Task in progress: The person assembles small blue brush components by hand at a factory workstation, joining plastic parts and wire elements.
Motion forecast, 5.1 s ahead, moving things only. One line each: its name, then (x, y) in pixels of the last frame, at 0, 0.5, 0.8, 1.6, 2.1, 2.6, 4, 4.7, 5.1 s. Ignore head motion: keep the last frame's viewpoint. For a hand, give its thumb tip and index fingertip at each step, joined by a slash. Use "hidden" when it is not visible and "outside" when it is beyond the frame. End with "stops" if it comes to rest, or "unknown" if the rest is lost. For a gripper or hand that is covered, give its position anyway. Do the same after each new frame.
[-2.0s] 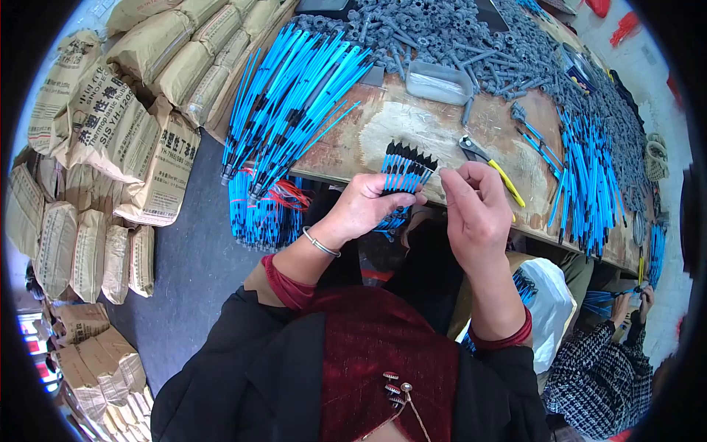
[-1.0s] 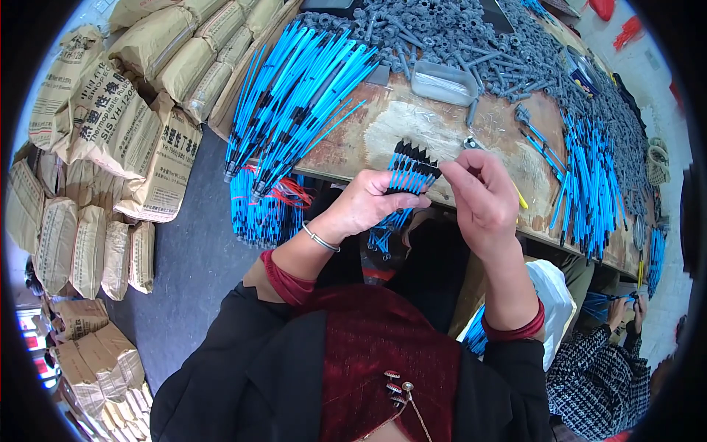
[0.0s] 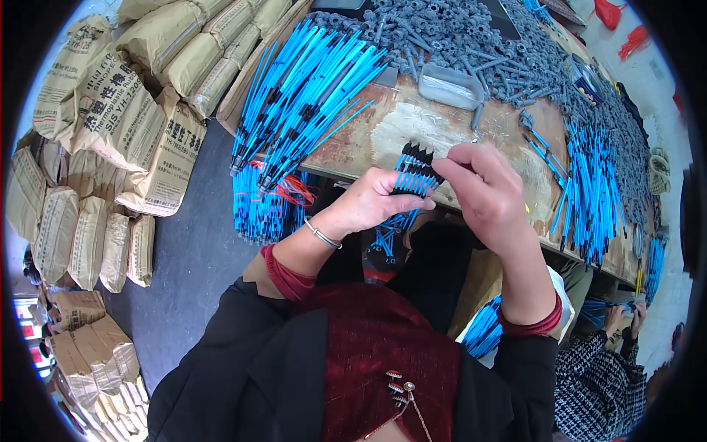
bundle of blue ribs with black tips: (411, 187) (415, 190) (410, 187) (403, 206) (412, 205) (415, 196) (411, 194) (418, 193) (415, 189)
thin metal wire: hidden hidden hidden (415, 220) (417, 213) (418, 200) (418, 198) (421, 199) (417, 193)
thin metal wire: hidden hidden hidden hidden hidden (472, 183) (462, 175) (464, 172) (457, 171)
left hand: (421, 203)/(430, 197) (425, 208)/(433, 201) (420, 204)/(429, 199) (413, 223)/(429, 210) (417, 223)/(433, 211) (418, 214)/(434, 206) (422, 210)/(435, 200) (419, 214)/(436, 206) (423, 211)/(439, 202)
right hand: (453, 174)/(444, 163) (449, 181)/(444, 169) (477, 148)/(489, 96) (453, 84)/(452, 81) (487, 170)/(481, 169) (488, 203)/(489, 193) (486, 197)/(484, 185) (481, 185)/(479, 176) (469, 185)/(471, 174)

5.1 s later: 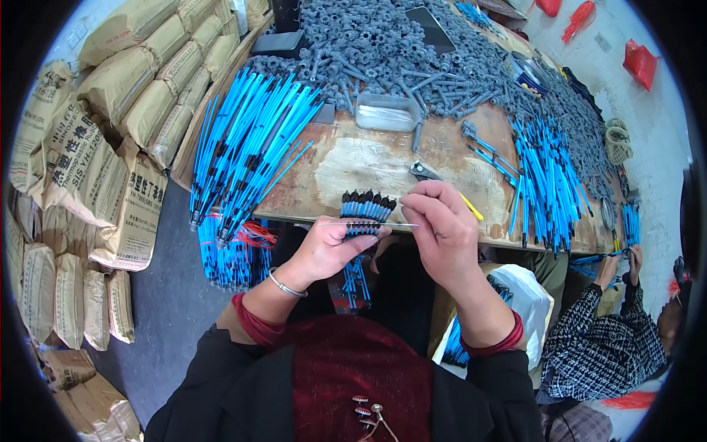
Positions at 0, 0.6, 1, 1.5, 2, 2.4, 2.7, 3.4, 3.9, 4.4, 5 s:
bundle of blue ribs with black tips: (362, 221) (364, 221) (358, 223) (358, 225) (357, 227) (358, 230) (362, 226) (364, 219) (366, 214) (362, 178) (369, 285)
thin metal wire: (365, 224) (359, 223) (353, 226) (356, 231) (352, 234) (354, 237) (356, 231) (359, 212) (362, 205) (362, 268) (362, 347)
thin metal wire: (395, 199) hidden hidden hidden hidden hidden hidden (358, 186) (360, 180) (369, 243) (379, 321)
left hand: (374, 240)/(387, 230) (372, 239)/(385, 229) (369, 243)/(382, 233) (369, 248)/(380, 237) (369, 247)/(381, 240) (370, 250)/(383, 242) (372, 247)/(385, 237) (377, 237)/(388, 222) (377, 232)/(387, 221) (377, 145)/(378, 140) (367, 308)/(387, 297)
right hand: (410, 210)/(409, 200) (410, 207)/(397, 190) (400, 210)/(387, 200) (385, 222)/(384, 198) (383, 220)/(375, 201) (385, 217)/(373, 204) (401, 210)/(397, 195) (426, 191)/(434, 178) (419, 202)/(416, 183) (473, 207)/(478, 188) (408, 237)/(407, 233)

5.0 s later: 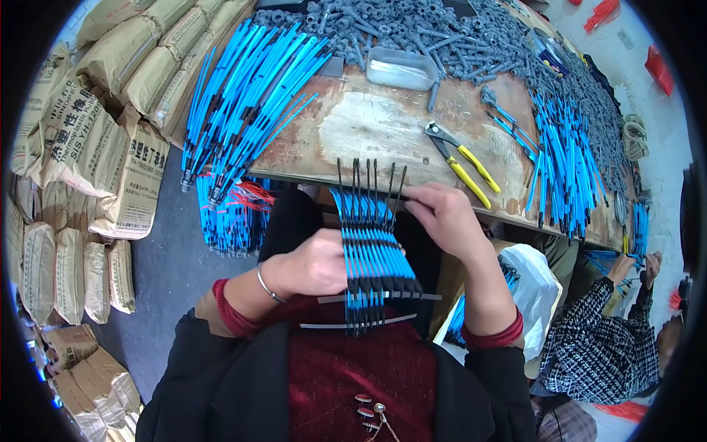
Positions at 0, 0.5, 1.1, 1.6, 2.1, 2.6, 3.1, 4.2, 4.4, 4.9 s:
bundle of blue ribs with black tips: (370, 254) (358, 191) (339, 203) (338, 200) (367, 206) (367, 200) (362, 202) (369, 213) (372, 215) (350, 206)
thin metal wire: (359, 325) (345, 194) hidden hidden hidden hidden hidden (348, 277) (354, 281) (308, 241)
thin metal wire: (380, 296) hidden hidden hidden hidden hidden hidden (377, 237) (379, 240) (335, 208)
left hand: (367, 280)/(390, 269) (362, 207)/(376, 201) (320, 217)/(328, 212) (329, 208)/(335, 205) (359, 218)/(364, 214) (358, 221)/(362, 219) (349, 215)/(355, 216) (370, 242)/(383, 233) (370, 244)/(385, 236) (347, 226)/(348, 223)
right hand: (415, 203)/(414, 198) (378, 304)/(350, 289) (402, 61)/(398, 63) (364, 66)/(364, 67) (367, 65)/(367, 66) (373, 65)/(372, 66) (364, 68)/(363, 69) (446, 185)/(446, 180) (445, 177)/(446, 173) (437, 171)/(441, 170)

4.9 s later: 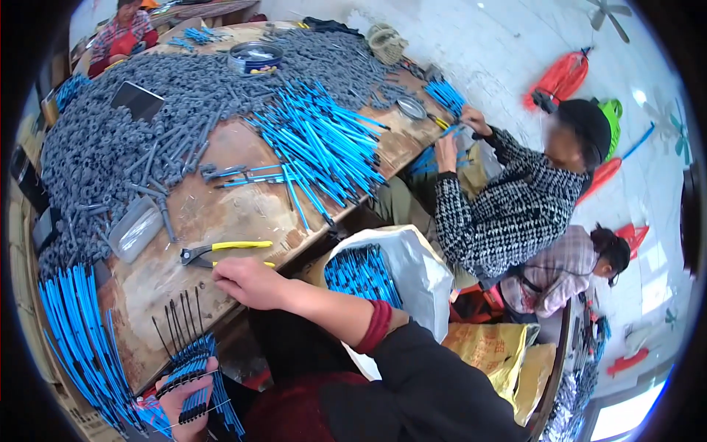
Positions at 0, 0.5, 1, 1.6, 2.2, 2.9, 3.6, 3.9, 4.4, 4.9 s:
bundle of blue ribs with black tips: (193, 370) (197, 369) (217, 364) (212, 373) (212, 373) (205, 370) (202, 365) (206, 364) (202, 362) (195, 367)
thin metal wire: (199, 414) (199, 415) (249, 404) (244, 417) (242, 414) (231, 403) (227, 399) (230, 398) (227, 393) (215, 399)
thin metal wire: (188, 381) (187, 383) (231, 378) (233, 387) (229, 384) (216, 371) (212, 366) (217, 367) (212, 360) (201, 367)
thin metal wire: hidden hidden hidden (221, 280) (208, 279) (204, 279) (211, 272) (206, 274) (191, 275) (179, 281)
left hand: (206, 383)/(203, 382) (205, 388)/(202, 386) (230, 378)/(233, 359) (228, 390)/(227, 371) (230, 387)/(226, 368) (223, 386)/(223, 370) (224, 383)/(223, 369) (228, 383)/(225, 369) (219, 381)/(220, 364) (221, 383)/(215, 369)
right hand: (217, 281)/(220, 276) (281, 185)/(284, 188) (248, 279)/(240, 277) (245, 278)/(233, 275) (227, 275)/(218, 274) (226, 272)/(213, 271) (233, 269)/(220, 267) (227, 270)/(213, 269) (210, 268)/(198, 269) (198, 272)/(186, 276)

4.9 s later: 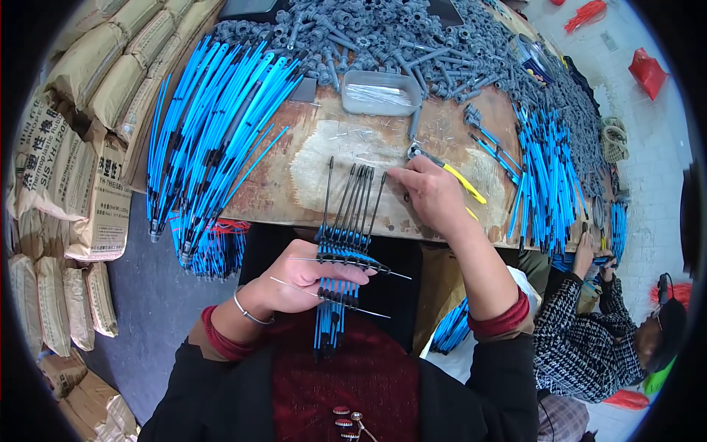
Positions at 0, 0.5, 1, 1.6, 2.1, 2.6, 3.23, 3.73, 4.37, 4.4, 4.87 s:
bundle of blue ribs with black tips: (342, 256) (334, 254) (337, 251) (334, 252) (337, 253) (340, 250) (337, 248) (334, 250) (312, 252) (320, 255) (344, 345)
thin metal wire: (329, 299) (317, 295) (309, 291) (316, 295) (317, 292) (328, 289) (324, 284) (315, 289) (275, 293) (280, 298) (320, 414)
thin metal wire: (350, 263) (335, 258) (328, 253) (337, 261) (339, 259) (349, 256) (346, 251) (341, 253) (298, 259) (303, 264) (336, 396)
thin metal wire: (381, 169) (368, 166) (362, 161) hidden hidden hidden hidden hidden hidden hidden hidden
left hand: (352, 291)/(369, 279) (341, 288)/(358, 278) (344, 288)/(356, 274) (342, 291)/(358, 279) (339, 283)/(360, 275) (346, 284)/(358, 277) (344, 285)/(355, 276) (342, 288)/(357, 277) (311, 277)/(316, 273) (313, 281)/(319, 277) (359, 366)/(373, 354)
right hand: (407, 180)/(393, 172) (391, 174)/(381, 167) (379, 172)/(370, 160) (389, 184)/(373, 176) (399, 189)/(391, 182) (392, 183)/(381, 176) (379, 184)/(354, 173) (374, 181)/(358, 174) (345, 189)/(341, 182) (349, 194)/(344, 186) (357, 298)/(343, 292)

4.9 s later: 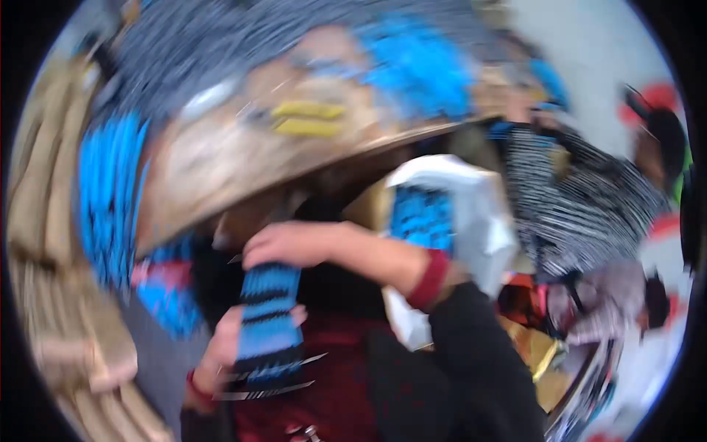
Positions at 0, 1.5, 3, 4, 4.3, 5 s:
bundle of blue ribs with black tips: (268, 315) (252, 247) (219, 258) (240, 262) (234, 260) (216, 263)
thin metal wire: (268, 392) (237, 215) (199, 237) (223, 234) (221, 233) (227, 229)
thin metal wire: (276, 368) (241, 218) hidden (227, 238) (223, 238) hidden
left hand: (282, 326)/(291, 308) (240, 276)/(236, 256) (176, 242)/(177, 234) (138, 162)/(126, 124) (175, 72)/(165, 58) (115, 71)/(112, 55)
right hand: (268, 267)/(252, 268) (240, 267)/(252, 230) (213, 266)/(219, 242) (230, 259)/(234, 239) (227, 258)/(231, 238) (211, 265)/(213, 242)

